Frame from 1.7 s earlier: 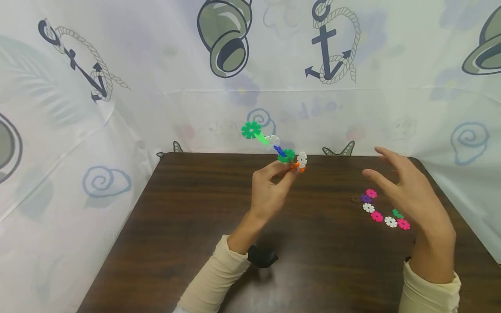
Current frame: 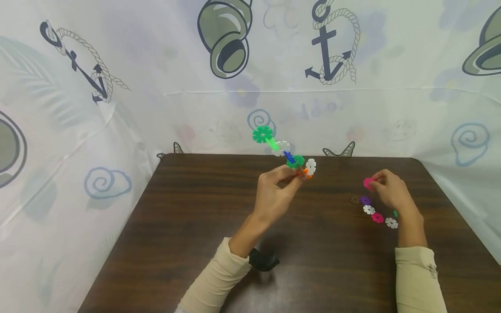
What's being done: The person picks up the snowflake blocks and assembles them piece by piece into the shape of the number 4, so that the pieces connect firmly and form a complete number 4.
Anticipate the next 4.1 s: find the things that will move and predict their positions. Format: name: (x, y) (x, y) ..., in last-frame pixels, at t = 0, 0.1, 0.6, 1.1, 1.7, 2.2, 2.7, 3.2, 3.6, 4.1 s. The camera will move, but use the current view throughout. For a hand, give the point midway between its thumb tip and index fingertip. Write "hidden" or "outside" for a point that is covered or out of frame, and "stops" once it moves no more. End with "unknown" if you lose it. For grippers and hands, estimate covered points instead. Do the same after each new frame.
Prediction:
multicolored snowflake block assembly: (290, 158) (291, 159) (293, 159) (295, 160) (298, 162) (300, 163) (301, 164) (302, 165) stops
pink snowflake block: (369, 183) (367, 176) (368, 158) (359, 158) (352, 160) (344, 163) (337, 166) (337, 166) (335, 166) (329, 166)
left hand: (300, 175) (300, 176) (301, 177) (302, 178) (303, 180) (306, 182) stops
right hand: (365, 180) (364, 173) (364, 156) (356, 157) (349, 161) (341, 163) (334, 166) (335, 166) (333, 167) (327, 168)

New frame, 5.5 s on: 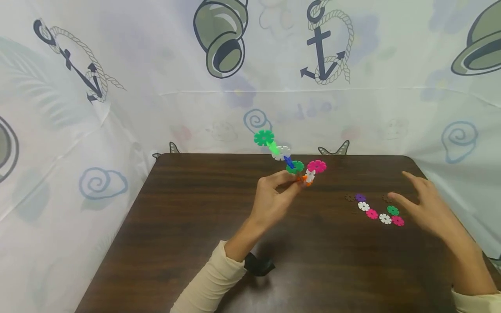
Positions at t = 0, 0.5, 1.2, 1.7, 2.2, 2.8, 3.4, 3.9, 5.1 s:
multicolored snowflake block assembly: (290, 163) (293, 164) (290, 162) (290, 162) (291, 161) (293, 165) (294, 165) (296, 166) (301, 169)
brown snowflake block: (389, 199) (389, 199) (388, 193) (371, 158) (363, 148) (349, 154) (344, 155) (342, 156) (335, 163)
right hand: (389, 183) (397, 203) (374, 191) (364, 157) (358, 145) (344, 151) (339, 151) (338, 153) (331, 160)

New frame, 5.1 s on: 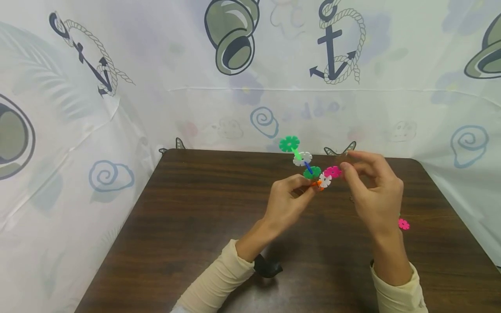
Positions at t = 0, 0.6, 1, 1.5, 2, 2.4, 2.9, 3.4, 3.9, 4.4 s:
brown snowflake block: (344, 163) (338, 161) (338, 161) (331, 158) (339, 161) (339, 165) (341, 161) stops
right hand: (340, 160) (334, 160) (333, 161) (328, 159) (332, 161) (332, 164) (336, 159) (334, 160) stops

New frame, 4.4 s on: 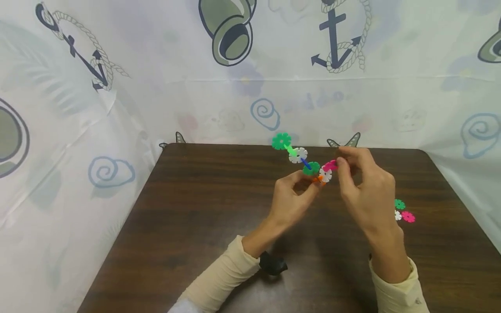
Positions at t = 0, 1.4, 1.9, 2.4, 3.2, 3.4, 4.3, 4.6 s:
multicolored snowflake block assembly: (308, 165) (287, 161) (282, 158) (278, 156) (280, 157) (281, 158) (286, 160) (287, 160)
pink snowflake block: (330, 166) (307, 164) (301, 160) (298, 158) (299, 160) (300, 161) (305, 164) (306, 165)
brown snowflake block: (340, 155) (317, 157) (311, 153) (307, 151) (310, 153) (311, 154) (315, 156) (316, 157)
pink snowflake block: (408, 217) (408, 217) (408, 217) (401, 216) (390, 187) (398, 174) (391, 145) (375, 140)
left hand: (314, 182) (300, 166) (296, 161) (292, 160) (294, 162) (294, 163) (299, 165) (300, 166)
right hand: (334, 155) (358, 155) (406, 196) (397, 213) (385, 185) (391, 171) (384, 143) (371, 139)

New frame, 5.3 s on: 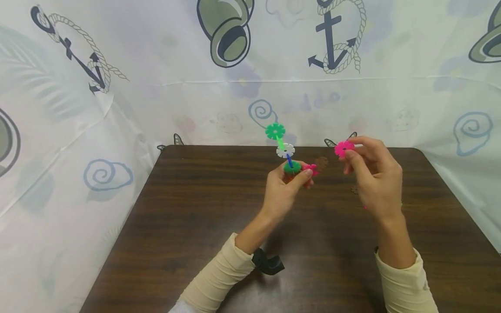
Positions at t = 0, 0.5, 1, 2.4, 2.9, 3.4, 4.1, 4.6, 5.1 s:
brown snowflake block: (321, 163) (321, 163) hidden (308, 158) (310, 158) (309, 157) (309, 159) (314, 161) (317, 163)
pink snowflake block: (344, 150) (331, 156) (322, 157) (312, 148) (314, 148) (313, 148) (314, 149) (319, 152) (322, 155)
green snowflake block: (396, 202) (396, 202) (396, 202) (396, 202) (396, 202) (396, 202) (376, 183) (367, 155) (358, 141)
left hand: (304, 170) (304, 170) (301, 169) (295, 165) (296, 166) (295, 165) (295, 166) (300, 168) (303, 169)
right hand: (341, 147) (328, 154) (317, 155) (409, 193) (396, 196) (387, 199) (369, 181) (360, 154) (352, 140)

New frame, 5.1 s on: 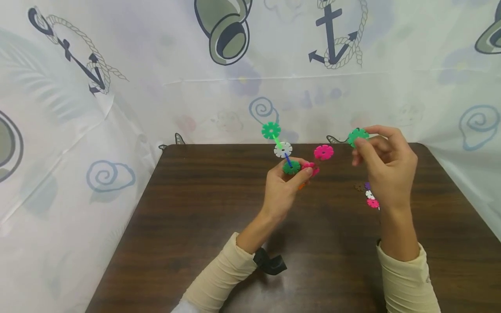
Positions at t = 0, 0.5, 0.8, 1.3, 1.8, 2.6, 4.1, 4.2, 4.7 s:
brown snowflake block: (318, 161) (321, 163) (323, 165) (321, 164) (318, 163) (314, 160) (311, 158) stops
pink snowflake block: (323, 152) (327, 155) (330, 157) (329, 158) (325, 157) (319, 152) (316, 150) (317, 150) (313, 148)
green snowflake block: (359, 138) (352, 142) (347, 144) (340, 146) (333, 145) (326, 141) (323, 139) (323, 140) (319, 137)
purple snowflake block: (368, 186) (368, 186) (368, 186) (368, 186) (368, 186) (368, 186) (363, 189) (359, 189) (352, 176)
right hand: (353, 137) (350, 138) (342, 140) (335, 144) (327, 146) (408, 151) (358, 187) (355, 188) (346, 174)

